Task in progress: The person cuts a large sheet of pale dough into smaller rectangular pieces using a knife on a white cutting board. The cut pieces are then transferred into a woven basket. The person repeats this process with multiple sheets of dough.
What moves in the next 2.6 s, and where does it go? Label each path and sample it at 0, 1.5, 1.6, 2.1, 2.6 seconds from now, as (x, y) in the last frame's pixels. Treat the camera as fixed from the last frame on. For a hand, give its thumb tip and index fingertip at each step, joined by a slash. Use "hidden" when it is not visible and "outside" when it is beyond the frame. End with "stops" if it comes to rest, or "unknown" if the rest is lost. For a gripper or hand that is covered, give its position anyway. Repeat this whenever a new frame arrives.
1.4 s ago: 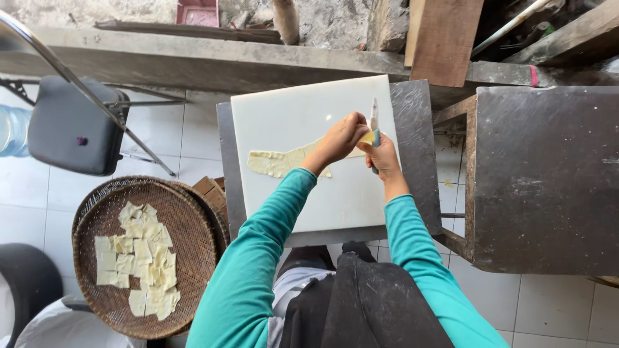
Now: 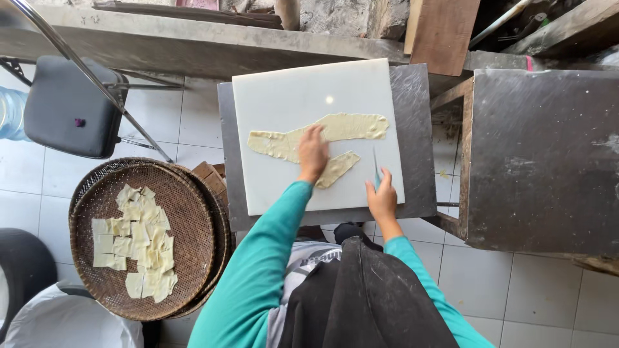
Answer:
knife with blue handle: (376, 172) (372, 210) (403, 208) (401, 192) (264, 164)
white cutting board: (317, 136) (317, 136) (317, 136) (318, 150) (232, 204)
small dough strip: (338, 169) (350, 172) (347, 172) (347, 188) (239, 218)
long pale dough sheet: (317, 133) (317, 133) (317, 133) (311, 154) (202, 219)
left hand: (328, 147)/(323, 130) (338, 179)/(334, 158) (304, 177)/(287, 162) (240, 206)/(242, 213) (188, 316)/(202, 311)
right hand: (366, 182)/(378, 169) (377, 213)/(380, 197) (393, 206)/(401, 198) (389, 192)/(391, 191) (266, 187)/(272, 185)

